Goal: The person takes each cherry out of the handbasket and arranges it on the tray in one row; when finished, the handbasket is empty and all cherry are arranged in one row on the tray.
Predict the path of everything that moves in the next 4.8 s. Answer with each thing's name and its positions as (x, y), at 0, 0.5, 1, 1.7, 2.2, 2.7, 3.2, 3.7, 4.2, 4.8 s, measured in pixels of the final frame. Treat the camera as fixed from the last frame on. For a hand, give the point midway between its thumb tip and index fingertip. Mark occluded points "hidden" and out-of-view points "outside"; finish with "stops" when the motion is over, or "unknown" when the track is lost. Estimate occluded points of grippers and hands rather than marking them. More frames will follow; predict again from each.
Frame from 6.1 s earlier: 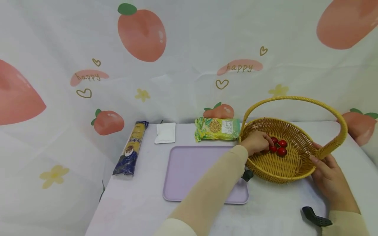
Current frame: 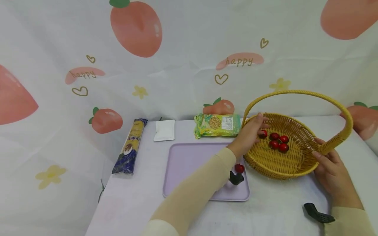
red cherry: (263, 134) (265, 134) (267, 134) (270, 133) (276, 132) (267, 137) (238, 145) (226, 158) (227, 165) (230, 168)
left hand: (265, 116) (275, 126) (269, 134) (274, 137) (282, 134) (273, 139) (242, 148) (229, 160) (228, 167) (232, 170)

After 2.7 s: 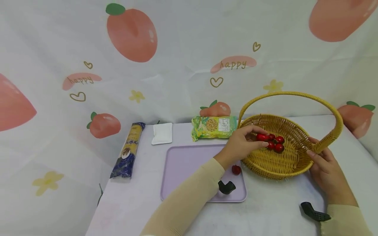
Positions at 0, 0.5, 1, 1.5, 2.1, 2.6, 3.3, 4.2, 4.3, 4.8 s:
red cherry: (262, 138) (234, 146) (223, 159) (224, 166) (227, 169) (227, 168) (228, 170) (228, 170) (228, 170) hidden
left hand: (268, 139) (238, 149) (225, 162) (226, 169) (229, 171) (227, 168) (221, 154) (257, 127) (260, 125) (270, 118)

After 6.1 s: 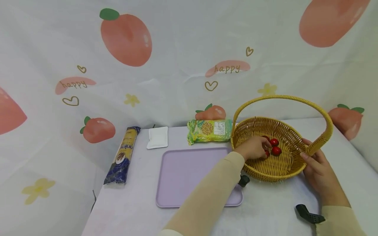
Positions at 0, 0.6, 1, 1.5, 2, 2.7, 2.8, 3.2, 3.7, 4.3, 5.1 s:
red cherry: (266, 152) (270, 158) (274, 155) (274, 148) (260, 146) (237, 142) (232, 144) (217, 153) (211, 163) (211, 168) (212, 172)
left hand: (269, 152) (273, 161) (277, 158) (278, 149) (272, 138) (239, 141) (234, 142) (217, 152) (211, 162) (212, 168) (214, 172)

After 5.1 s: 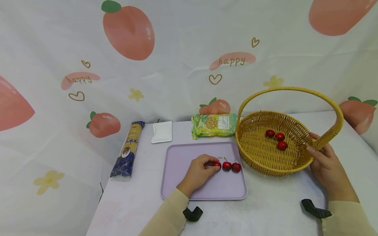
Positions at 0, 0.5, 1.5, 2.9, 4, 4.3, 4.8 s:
left hand: (218, 166) (218, 165) (214, 160) (212, 158) (248, 131) (262, 122) (282, 119)

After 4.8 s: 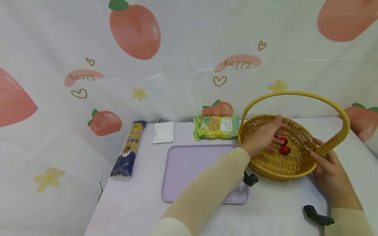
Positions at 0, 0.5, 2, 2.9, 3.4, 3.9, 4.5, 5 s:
red cherry: (285, 150) (285, 150) (289, 149) (281, 140) (266, 152) (233, 156) (211, 165) (210, 167)
left hand: (287, 124) (291, 133) (294, 150) (282, 140) (268, 153) (235, 157) (213, 166) (211, 169)

